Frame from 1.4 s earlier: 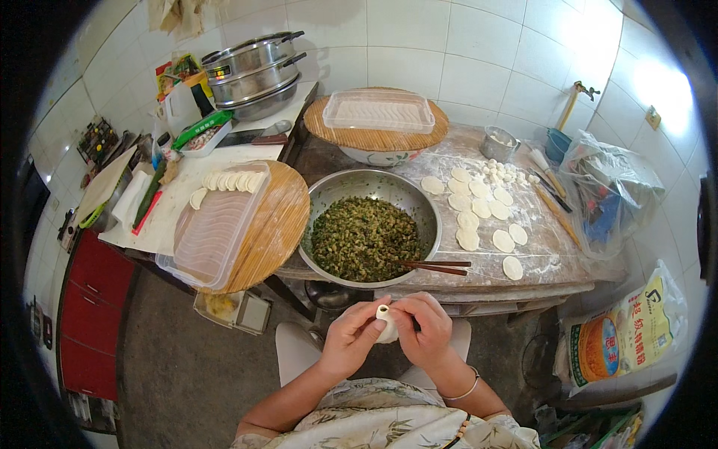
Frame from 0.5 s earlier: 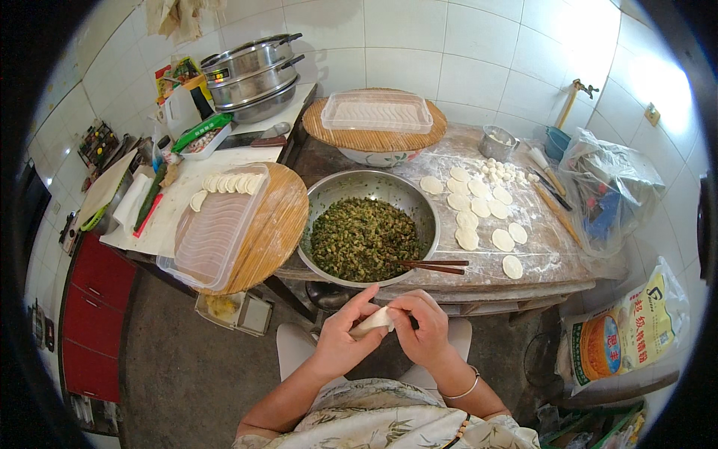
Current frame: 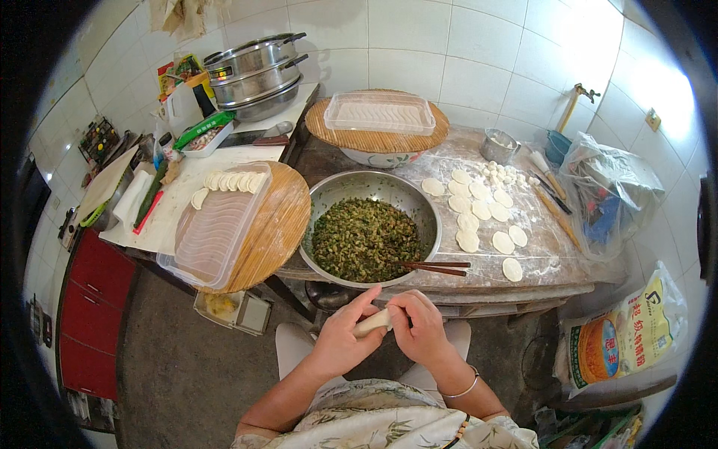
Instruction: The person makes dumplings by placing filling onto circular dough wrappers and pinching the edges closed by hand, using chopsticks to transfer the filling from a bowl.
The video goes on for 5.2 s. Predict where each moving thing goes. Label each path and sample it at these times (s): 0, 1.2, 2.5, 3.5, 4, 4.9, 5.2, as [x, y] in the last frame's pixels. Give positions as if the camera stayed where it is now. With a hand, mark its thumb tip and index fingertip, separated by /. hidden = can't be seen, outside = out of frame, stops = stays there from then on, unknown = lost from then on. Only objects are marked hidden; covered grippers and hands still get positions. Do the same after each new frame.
left hand: [379, 330]/[375, 288] [378, 318]/[374, 291] [383, 333]/[384, 300] [379, 328]/[378, 297] [380, 326]/[379, 298] stops

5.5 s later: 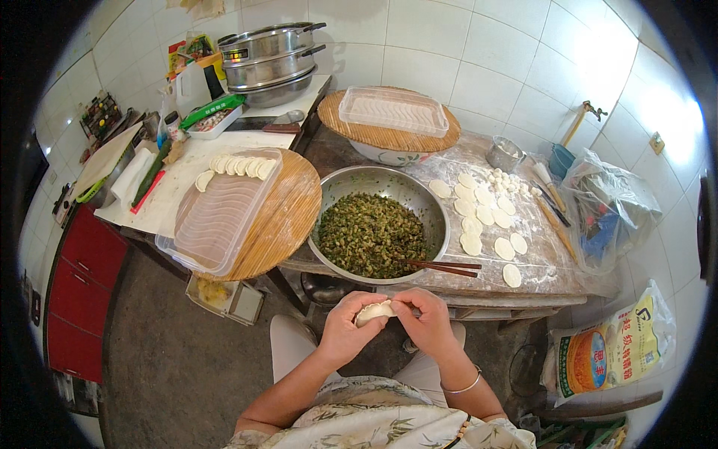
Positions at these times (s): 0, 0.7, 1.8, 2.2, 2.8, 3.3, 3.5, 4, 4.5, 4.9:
pleated dumpling: [375, 312] [370, 311] [270, 263] [215, 182] [218, 182] [202, 185] [196, 186] stops
stack of dough wrappers: [512, 275] [512, 275] [512, 275] [512, 275] [512, 275] [512, 275] [512, 275] [512, 275] [522, 266] [521, 246]
left hand: [383, 320]/[383, 297] [381, 317]/[383, 299] [265, 241]/[274, 232] [223, 188]/[219, 174] [215, 186]/[214, 177] [211, 172]/[214, 161] [360, 252]/[371, 228] [457, 268]/[456, 262] [447, 237]/[443, 238] [458, 231]/[452, 225]
right hand: [399, 303]/[397, 300] [393, 307]/[394, 303] [381, 263]/[377, 257] [376, 262]/[375, 257] [374, 270]/[373, 265] [388, 283]/[388, 275] [497, 279]/[498, 272] [516, 272]/[516, 274] [513, 265]/[513, 263] [515, 247]/[516, 245]

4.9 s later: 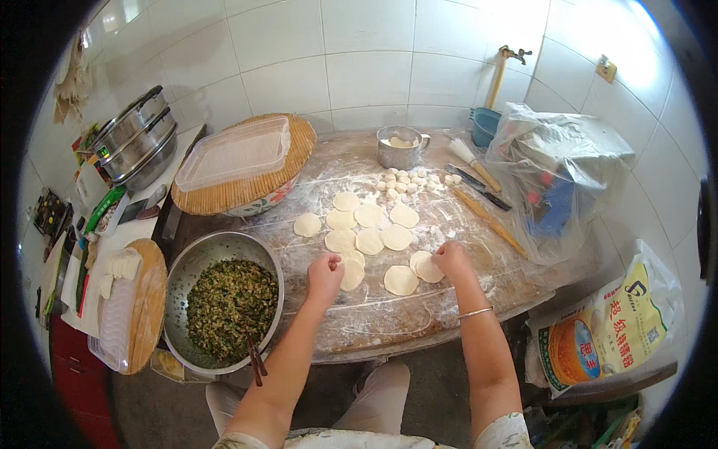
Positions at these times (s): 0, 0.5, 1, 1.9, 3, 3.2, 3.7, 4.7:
round dumpling wrapper: [349, 274] [351, 271] [352, 255] [343, 249] [325, 261] [333, 262] [397, 280] [156, 334]
stack of dough wrappers: [353, 259] [354, 265] [354, 252] [345, 243] [328, 258] [335, 259] [396, 279] [140, 351]
stack of dough wrappers: [429, 267] [425, 266] [409, 282] [398, 265] [404, 250] [402, 252] [416, 246] [184, 251]
left hand: [344, 267]/[337, 260] [340, 262]/[334, 260] [345, 248]/[341, 244] [335, 242]/[331, 240] [318, 256]/[299, 252] [327, 257]/[315, 253] [396, 272]/[374, 249] [151, 318]/[134, 291]
right hand: [435, 259]/[438, 255] [432, 259]/[436, 254] [414, 276]/[415, 269] [406, 258]/[403, 252] [404, 240]/[412, 237] [406, 244]/[413, 242] [420, 239]/[425, 224] [201, 226]/[203, 203]

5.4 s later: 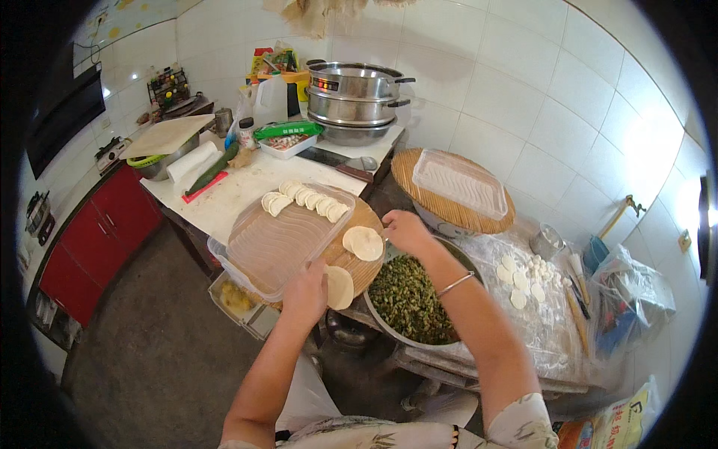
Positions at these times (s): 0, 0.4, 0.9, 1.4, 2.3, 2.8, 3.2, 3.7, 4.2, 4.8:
round dumpling wrapper: [338, 287] [345, 276] [342, 274] [369, 285] [388, 301] [410, 302] [409, 301] [397, 297] [390, 303] [384, 301]
stack of dough wrappers: [339, 288] [349, 278] [342, 272] stops
pair of brown chopsticks: [478, 342] [478, 342] [478, 342] [491, 311] [490, 301] [446, 357] [475, 323] [498, 313] [480, 321] [479, 315]
left hand: [326, 276]/[323, 261] [335, 256]/[337, 249] [335, 265]/[328, 261] [352, 272]/[362, 264] [371, 282]/[396, 285] [384, 277]/[416, 282] [378, 277]/[416, 283] [384, 286]/[404, 283] [364, 285]/[398, 286] [355, 281]/[389, 286]
right hand: [386, 232]/[388, 224] [478, 237]/[478, 231] [490, 327]/[486, 312] [487, 301]/[481, 305] [506, 294]/[493, 296] [444, 371]/[444, 360] [506, 330]/[491, 326] [514, 316]/[500, 311] [487, 309]/[476, 312] [495, 307]/[482, 309]

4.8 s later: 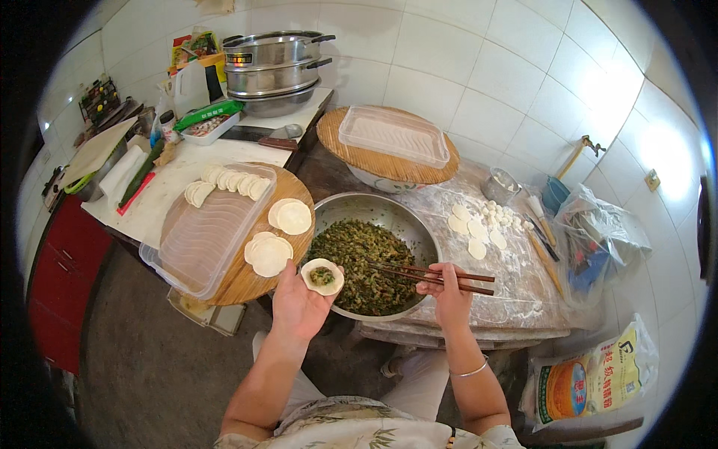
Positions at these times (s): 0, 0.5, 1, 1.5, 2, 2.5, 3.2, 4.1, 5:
round dumpling wrapper: [322, 277] [339, 285] [345, 288] [351, 292] [352, 296] [340, 305] [378, 340] [381, 343] [381, 347]
pair of brown chopsticks: [431, 276] [424, 300] [428, 307] [427, 306] [433, 302] [421, 299] [434, 304] stops
left hand: [286, 261]/[324, 259] [307, 264]/[341, 259] [309, 264]/[353, 263] [313, 266]/[359, 265] [310, 270]/[358, 271] [307, 283]/[342, 277] [382, 354]/[383, 322] [375, 356]/[381, 324] [386, 360]/[388, 332]
right hand: [447, 265]/[433, 269] [461, 296]/[441, 295] [460, 302]/[442, 303] [464, 294]/[447, 298] [470, 292]/[455, 293] [421, 303]/[425, 305] [385, 348]/[380, 329] [402, 350]/[407, 342] [407, 345]/[411, 341]

